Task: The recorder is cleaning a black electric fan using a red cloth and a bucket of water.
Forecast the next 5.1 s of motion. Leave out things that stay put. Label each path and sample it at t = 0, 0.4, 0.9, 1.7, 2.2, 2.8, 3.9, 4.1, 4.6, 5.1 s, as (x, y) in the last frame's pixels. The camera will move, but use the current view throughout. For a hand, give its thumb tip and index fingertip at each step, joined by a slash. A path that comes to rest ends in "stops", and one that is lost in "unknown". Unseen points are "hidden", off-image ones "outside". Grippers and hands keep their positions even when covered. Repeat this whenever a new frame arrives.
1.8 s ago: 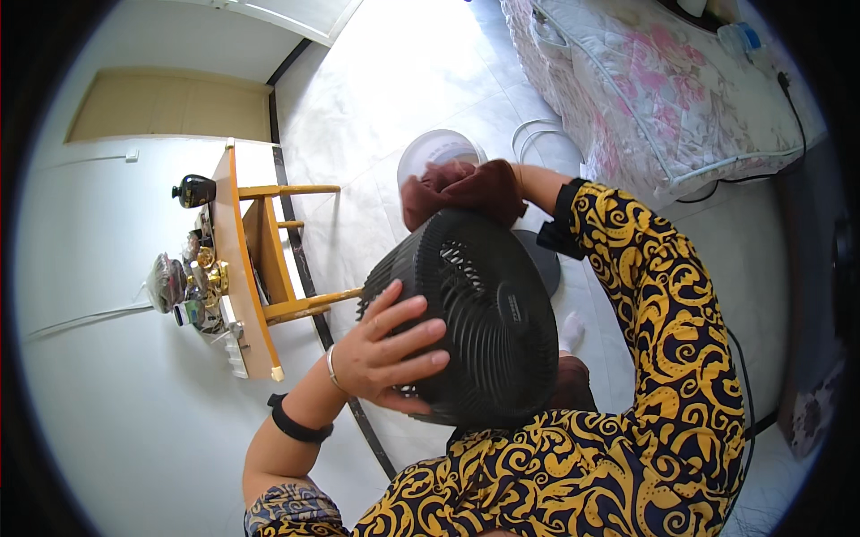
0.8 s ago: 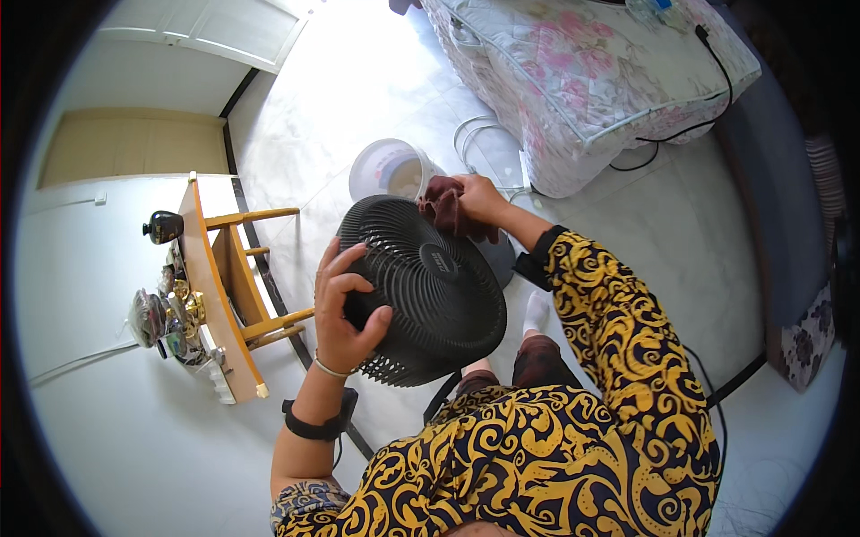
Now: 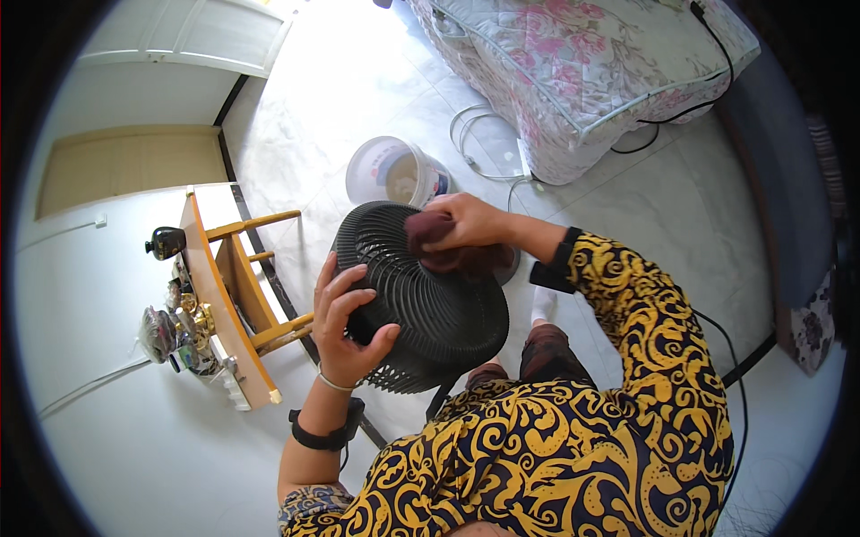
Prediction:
dark red cloth: (446, 242) (445, 236) (452, 214) (470, 257) (497, 288) (392, 193) (463, 296) (522, 289) (501, 238) (494, 292)
black pedestal fan: (421, 297) (412, 299) (425, 299) (418, 302) (425, 302) (422, 294) (417, 291) (441, 271) (454, 247) (462, 224)
left hand: (396, 317)/(369, 290) (378, 298)/(354, 276) (390, 314)/(367, 289) (383, 304)/(359, 279) (396, 311)/(376, 286) (410, 304)/(391, 281) (400, 249)/(354, 199) (436, 219)/(393, 171) (435, 230)/(404, 183) (445, 203)/(410, 161)
right hand: (431, 243)/(420, 225) (445, 243)/(439, 229) (439, 216)/(443, 203) (463, 257)/(458, 242) (492, 298)/(494, 272) (372, 210)/(374, 188) (474, 318)/(461, 306) (518, 306)/(512, 293) (496, 250)/(488, 225) (496, 315)/(479, 304)

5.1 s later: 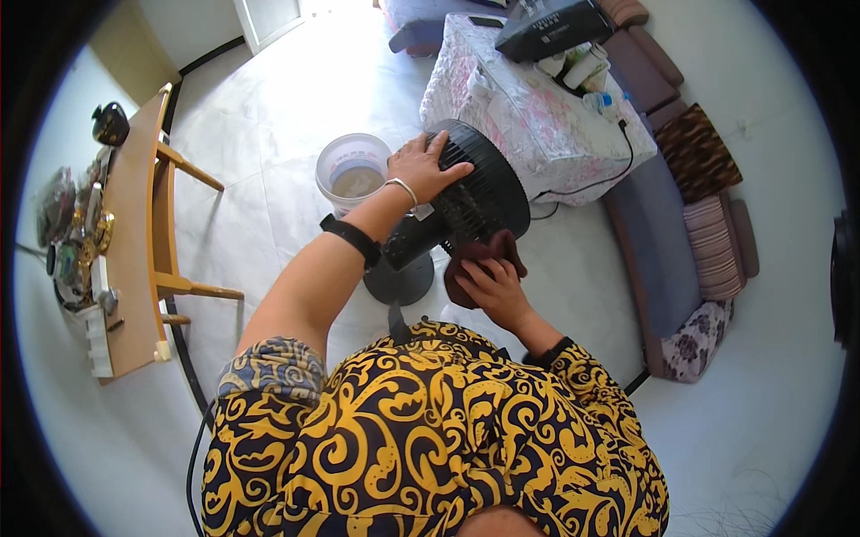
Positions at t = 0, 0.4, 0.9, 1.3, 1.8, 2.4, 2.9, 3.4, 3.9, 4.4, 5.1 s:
dark red cloth: (481, 263) (465, 207) (479, 288) (407, 218) (452, 220) (448, 219) (450, 273) (420, 242) (454, 279) (457, 273) (455, 272)
left hand: (469, 165)/(439, 128) (480, 158)/(454, 124) (454, 287)/(441, 216) (396, 191)/(365, 176) (458, 220)/(441, 189) (447, 232)/(428, 193) (450, 286)/(450, 253) (452, 231)/(451, 213) (445, 249)/(444, 244) (456, 251)/(460, 234) (453, 283)/(450, 255)
right hand: (476, 290)/(463, 274) (470, 227)/(454, 208) (475, 273)/(476, 253) (512, 151)/(519, 122) (514, 170)/(507, 167) (512, 165)/(504, 165) (513, 163)/(505, 163) (513, 163)/(506, 164) (513, 164)/(506, 165) (513, 166)/(509, 166) (524, 171)/(520, 168)

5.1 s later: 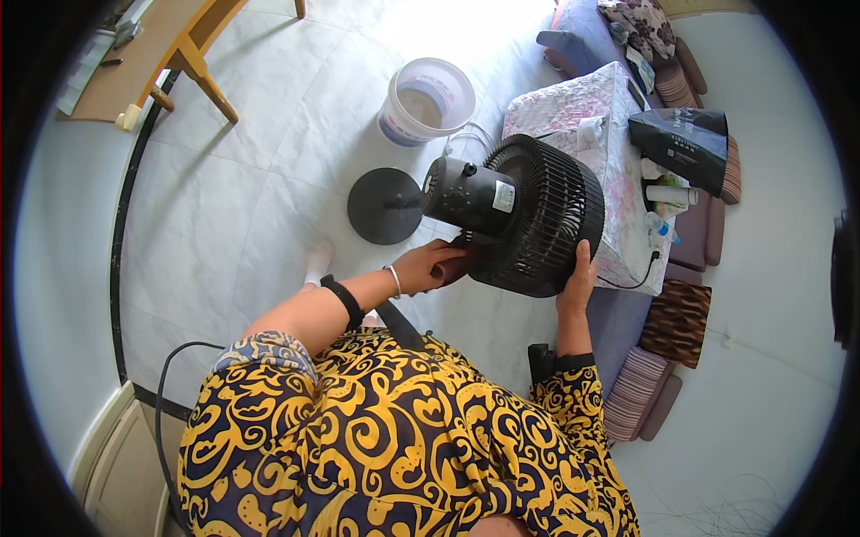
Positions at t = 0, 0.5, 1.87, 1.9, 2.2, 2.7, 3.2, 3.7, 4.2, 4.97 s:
dark red cloth: (456, 263) (431, 159) (485, 178) (495, 182) (450, 221) (457, 200) (432, 131) (398, 196) (380, 184) (482, 171)
left hand: (445, 271)/(464, 246) (436, 175)/(444, 135) (485, 192)/(502, 165) (487, 193)/(501, 167) (447, 210)/(475, 202) (496, 178)/(495, 169) (442, 109)/(470, 113) (436, 182)/(448, 189) (403, 173)/(407, 182) (504, 178)/(512, 184)
right hand: (586, 237)/(577, 229) (586, 233)/(578, 227) (582, 229)/(576, 220) (582, 228)/(576, 220) (586, 226)/(581, 219) (587, 229)/(579, 222) (576, 226)/(576, 217) (582, 246)/(584, 239) (588, 272)/(586, 269) (590, 282)/(586, 282)

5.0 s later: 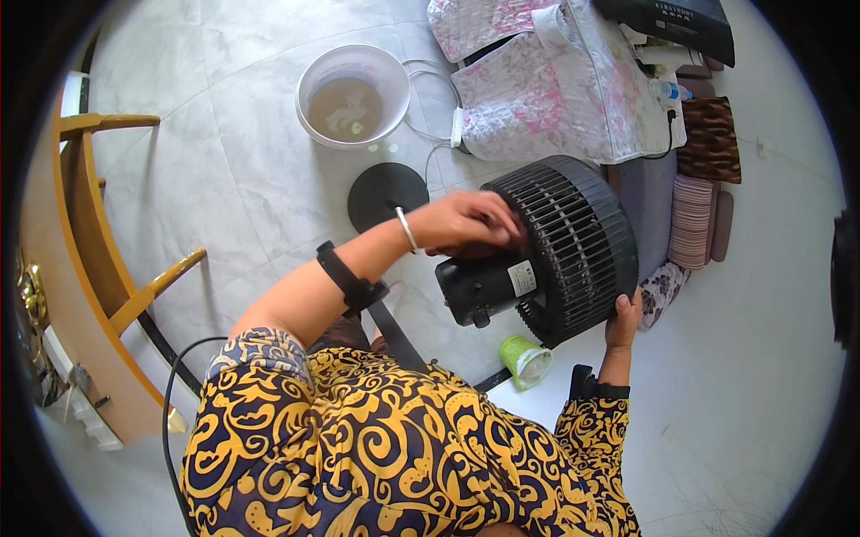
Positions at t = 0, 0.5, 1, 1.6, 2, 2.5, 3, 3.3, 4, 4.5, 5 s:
dark red cloth: (477, 243) (469, 220) (437, 252) (441, 309) (423, 289) (436, 283) (426, 291) (402, 273) (442, 280) (450, 317) (493, 355)
left hand: (503, 242)/(514, 239) (490, 240)/(497, 232) (443, 236)/(452, 238) (432, 253)/(459, 275) (438, 234)/(441, 250) (429, 294)/(450, 275) (473, 303)/(490, 286) (417, 305)/(434, 290) (440, 271)/(440, 252) (450, 313)/(448, 293) (501, 378)/(509, 343)
right hand: (622, 293)/(618, 266) (619, 295)/(616, 268) (622, 291)/(617, 265) (616, 275)/(612, 253) (606, 270)/(603, 248) (602, 269)/(604, 241) (603, 269)/(601, 241) (605, 269)/(604, 243) (601, 270)/(603, 245) (605, 273)/(612, 250) (483, 355)/(505, 310)

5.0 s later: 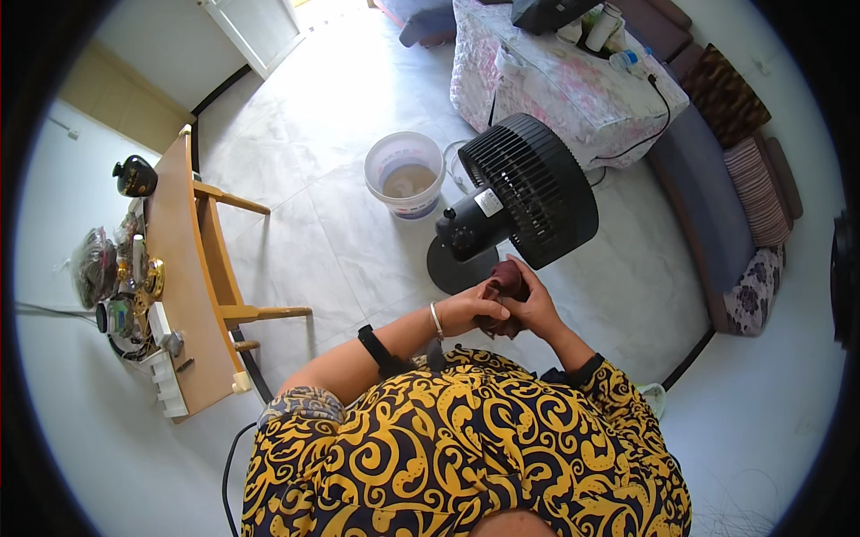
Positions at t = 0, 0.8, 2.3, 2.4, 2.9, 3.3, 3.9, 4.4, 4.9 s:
dark red cloth: (503, 295) (480, 281) (487, 264) (491, 271) (440, 251) (463, 248) (472, 218) (467, 224) (450, 299)
black pedestal fan: (519, 195) (529, 211) (531, 201) (521, 196) stops
left hand: (503, 304)/(516, 282) (454, 267)/(458, 221) (462, 257)/(467, 233) (452, 243)/(455, 229) (444, 241)/(451, 211) (453, 250)/(470, 231) (481, 201)/(486, 196) (476, 222)/(480, 223) (443, 273)/(452, 289)
right hand: (496, 300)/(509, 257) (490, 283)/(492, 260) (505, 237)/(516, 232) (521, 247)/(531, 243) (497, 270)/(510, 253) (510, 276)/(519, 280) (533, 331)/(530, 327) (556, 356)/(552, 347) (585, 346)/(577, 339)

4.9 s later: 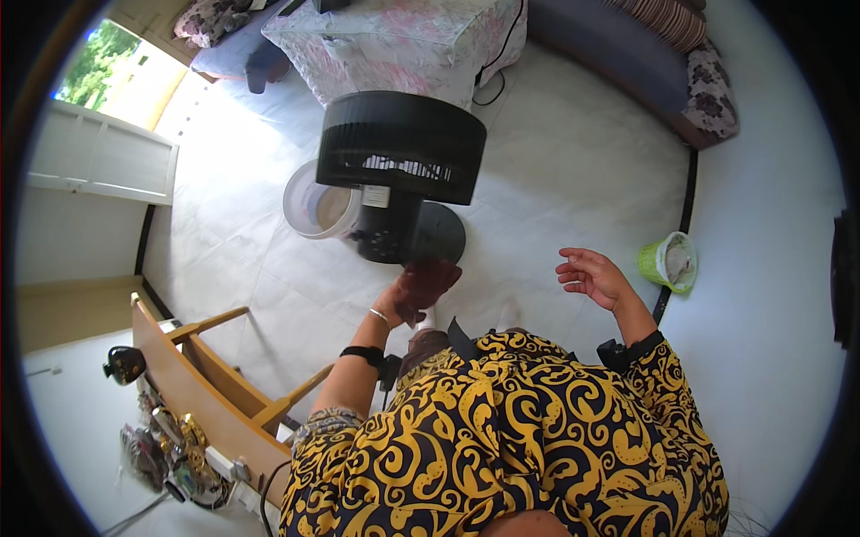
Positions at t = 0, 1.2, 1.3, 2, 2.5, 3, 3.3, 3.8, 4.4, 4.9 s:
dark red cloth: (425, 286) (422, 289) (448, 296) (503, 265) (496, 216) (490, 170) (496, 176) (516, 220) (511, 240) (498, 225)
left hand: (403, 269)/(421, 276) (414, 308)/(413, 284) (416, 312)/(424, 292) (472, 262)/(486, 252) (483, 269)/(481, 268) (471, 254)/(464, 253) (495, 259)/(484, 258) (496, 254)/(478, 245) (499, 259)/(483, 244) (488, 264)/(471, 241)
right hand: (571, 253)/(560, 250) (431, 276)/(418, 279) (450, 292)/(436, 295) (496, 256)/(494, 266) (491, 214)/(483, 210) (476, 153)/(469, 149) (483, 167)/(479, 157) (515, 205)/(509, 194) (513, 244)/(508, 226) (503, 225)/(496, 210)

